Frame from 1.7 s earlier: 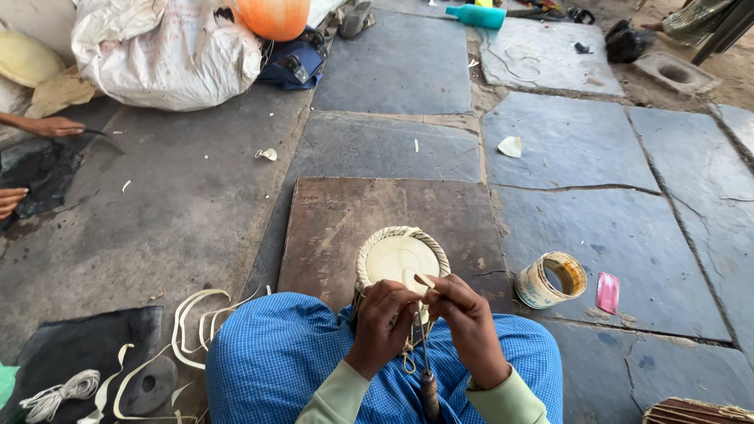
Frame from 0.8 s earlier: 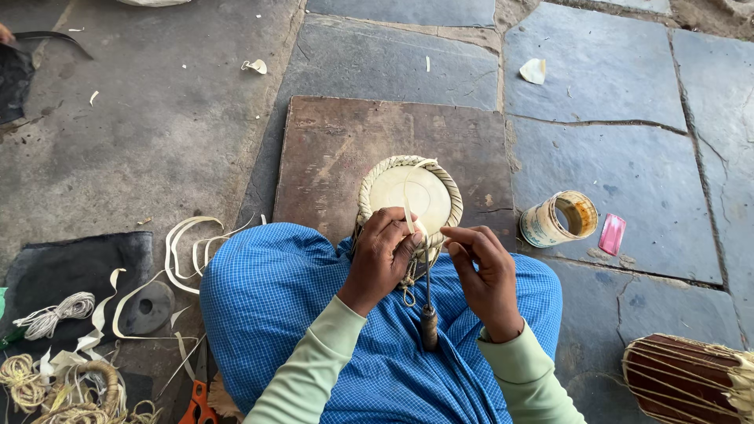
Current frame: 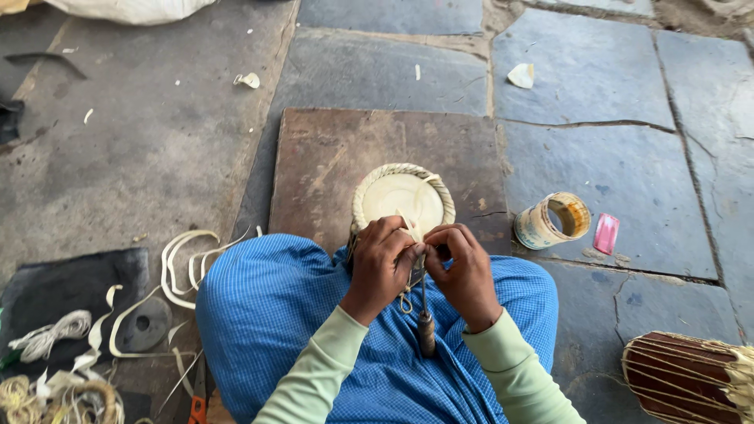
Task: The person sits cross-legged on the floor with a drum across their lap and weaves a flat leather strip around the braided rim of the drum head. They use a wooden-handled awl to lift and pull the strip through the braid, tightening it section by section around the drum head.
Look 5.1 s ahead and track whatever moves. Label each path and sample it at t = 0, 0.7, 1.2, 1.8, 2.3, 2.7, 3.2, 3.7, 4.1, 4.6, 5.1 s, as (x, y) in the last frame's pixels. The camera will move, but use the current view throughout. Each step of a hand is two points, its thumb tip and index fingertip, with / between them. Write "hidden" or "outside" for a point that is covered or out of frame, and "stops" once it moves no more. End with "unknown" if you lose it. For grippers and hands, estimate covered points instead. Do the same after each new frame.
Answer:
small drum with braided rim: (403, 212) (410, 195) (403, 200) (407, 214) (406, 217) (403, 220) (404, 220) (403, 217) (405, 222) stops
wooden-handled awl: (425, 318) (448, 310) (458, 367) (462, 413) (462, 413) (462, 413) (462, 413) (481, 405) (496, 399) (543, 217) (511, 207)
flat cream leather strip: (415, 224) (426, 204) (450, 218) (442, 250) (442, 262) (441, 267) (428, 266) (442, 199) (455, 211) (441, 177) (439, 182)
left hand: (421, 245)/(410, 246) (429, 207)/(425, 201) (423, 221)/(420, 221) (416, 258)/(414, 245) (418, 274)/(417, 255) (414, 277)/(415, 253) (417, 273)/(422, 245) (421, 245)/(419, 241) (415, 220)/(404, 224) (404, 209)/(393, 202) (406, 210)/(396, 207)
right hand: (427, 249)/(431, 245) (435, 300)/(432, 297) (453, 370)/(451, 363) (429, 282)/(433, 277) (432, 289)/(431, 275) (416, 306)/(421, 301) (450, 260)/(445, 277) (523, 311)/(510, 292) (526, 421)/(519, 391) (661, 224)/(610, 202) (623, 228)/(580, 203)

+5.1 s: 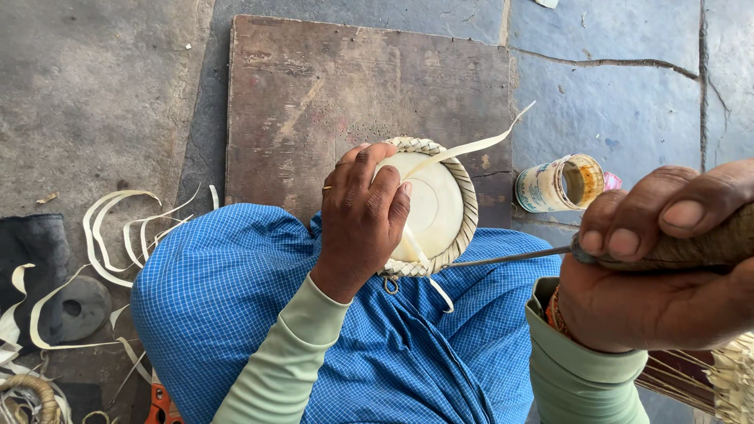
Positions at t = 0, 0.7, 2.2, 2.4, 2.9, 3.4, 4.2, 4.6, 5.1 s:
small drum with braided rim: (412, 206) (420, 208) (412, 202) (407, 200) (392, 200) (404, 214) (412, 216) (412, 216) (406, 210)
wooden-handled awl: (613, 247) (593, 367) (539, 320) (467, 336) (480, 352) (480, 352) (480, 352) (480, 352) (447, 338)
flat cream leather strip: (457, 150) (476, 155) (467, 166) (464, 147) (482, 259) (466, 293) (484, 273) (431, 259) (400, 190)
left hand: (410, 185)/(396, 179) (409, 186)/(398, 171) (402, 182)/(389, 168) (394, 177)/(382, 157) (449, 234)/(445, 220) (419, 242)/(417, 227) (492, 346)/(481, 338) (463, 298)/(447, 296) (405, 236)/(404, 230)
right hand: outside/(679, 219) (642, 407)/(616, 371) (548, 359)/(538, 323) (493, 345)/(465, 324) (505, 335)/(514, 312) (524, 351)/(519, 348) (493, 342)/(505, 301) (490, 324)/(499, 272) (444, 336)/(421, 315)

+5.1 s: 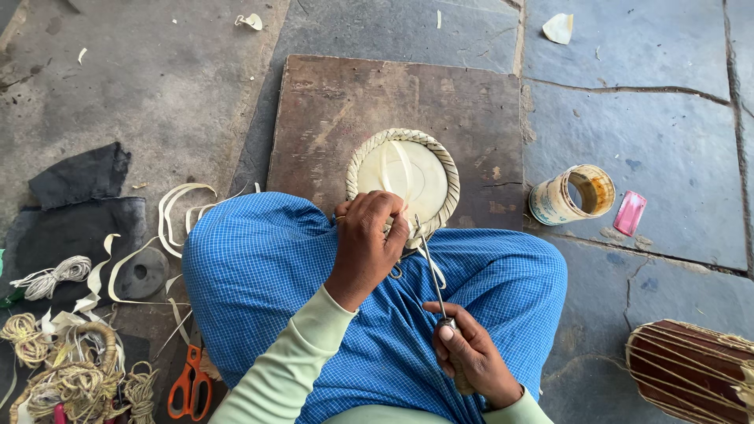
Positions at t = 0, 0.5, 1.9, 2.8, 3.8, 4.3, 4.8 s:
small drum with braided rim: (402, 188) (402, 188) (403, 187) (401, 187) (416, 181) (409, 183) (409, 184)
wooden-handled awl: (447, 324) (445, 323) (479, 392) (479, 392) (490, 391) (607, 344) (655, 192)
flat cream leather strip: (401, 177) (411, 229) (434, 283) (426, 258) (469, 313) (409, 248) (409, 248)
left hand: (404, 217)/(403, 211) (421, 222)/(412, 222) (416, 245)/(409, 229) (416, 250)/(421, 220) (427, 241)/(434, 222) (420, 219)/(423, 210) (416, 216)/(410, 215)
right hand: (445, 324)/(426, 307) (441, 323)/(423, 314) (441, 341)/(456, 336) (427, 268)/(438, 253) (491, 389)/(485, 373) (675, 354)/(688, 311) (660, 194)/(692, 184)

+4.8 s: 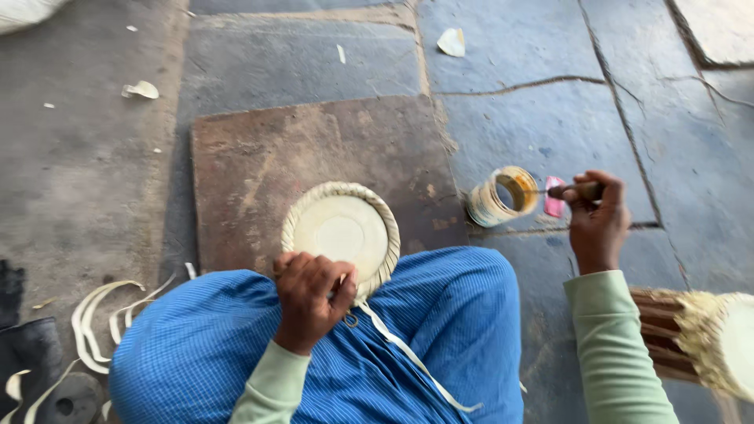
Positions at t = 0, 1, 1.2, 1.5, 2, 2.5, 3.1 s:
wooden-handled awl: (563, 192) (579, 183) (577, 197) (511, 196) (434, 176) (390, 199) (318, 189)
left hand: (357, 270)/(350, 271) (353, 249)/(346, 256) (354, 251)/(346, 258) (353, 259)/(346, 266) (344, 296)/(351, 269) (341, 301)/(352, 272) (338, 283)/(342, 265)
right hand: (569, 188)/(590, 175) (621, 175)/(606, 181) (624, 156)/(600, 177) (590, 137)/(548, 162) (494, 115)/(464, 149) (425, 136)/(405, 171) (328, 111)/(318, 136)

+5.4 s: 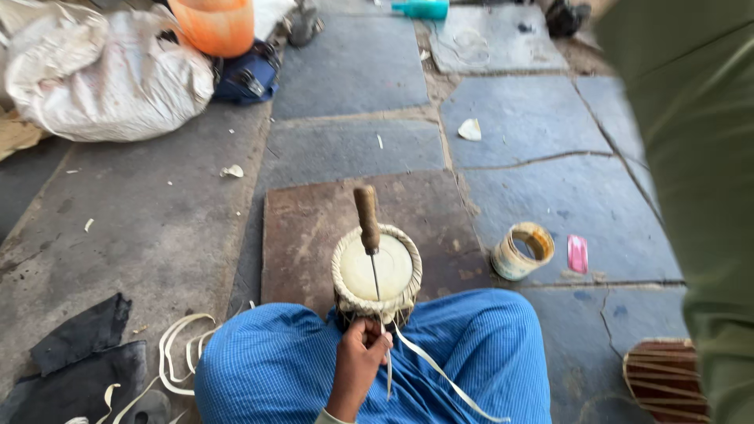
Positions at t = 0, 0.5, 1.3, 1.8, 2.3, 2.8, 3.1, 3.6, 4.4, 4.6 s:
wooden-handled awl: (370, 236) (370, 236) (370, 236) (370, 236) (370, 236) (370, 236) (370, 236) (381, 239) (432, 106) (394, 366)
flat cream leather strip: (424, 357) (406, 368) (381, 343) (378, 341) (383, 345) (383, 342) (384, 339) (401, 343) (412, 345) (396, 328)
left hand: (389, 332)/(384, 336) (390, 342)/(388, 341) (397, 345)/(396, 333) (382, 340)/(382, 338) (383, 342)/(382, 340) (389, 344)/(391, 341) (389, 340)/(387, 335) (384, 339)/(376, 331) (395, 330)/(405, 319) (387, 320)/(393, 305)
right hand: (435, 128)/(377, 58) (391, 360)/(402, 352) (396, 366)/(398, 362) (399, 356)/(402, 353) (397, 364)/(395, 356) (401, 341)/(406, 335) (408, 332)/(415, 330) (364, 209)/(370, 185) (453, 94)/(434, 80) (418, 360)/(392, 360)

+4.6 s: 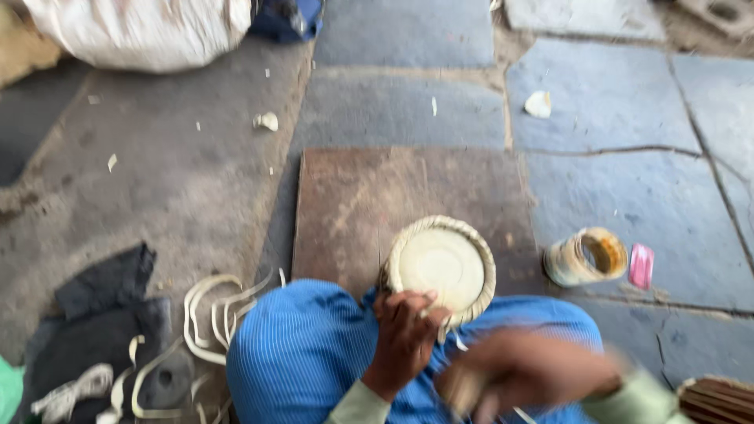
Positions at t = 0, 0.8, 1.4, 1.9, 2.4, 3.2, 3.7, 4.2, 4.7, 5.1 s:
wooden-handled awl: (462, 395) outside outside outside outside (705, 255) (677, 215) (474, 188) (428, 182) hidden
flat cream leather strip: (450, 333) (459, 332) (472, 312) (467, 320) (465, 341) (500, 388) stops
left hand: (437, 319)/(448, 307) (433, 313)/(431, 299) (443, 316)/(432, 301) (443, 312)/(430, 305) (448, 313)/(437, 289) (437, 275)/(432, 269) (445, 276)/(438, 274) (451, 281)/(442, 277) (454, 286)/(443, 283) (442, 284)/(441, 272)
right hand: (492, 393)/(457, 383) (452, 285)/(458, 282) (441, 286)/(443, 288) (444, 296)/(442, 293) (451, 413)/(443, 392) (667, 251)/(697, 247) (662, 222)/(690, 215) (501, 184)/(511, 178) (456, 144)/(453, 145) (420, 160)/(406, 170)

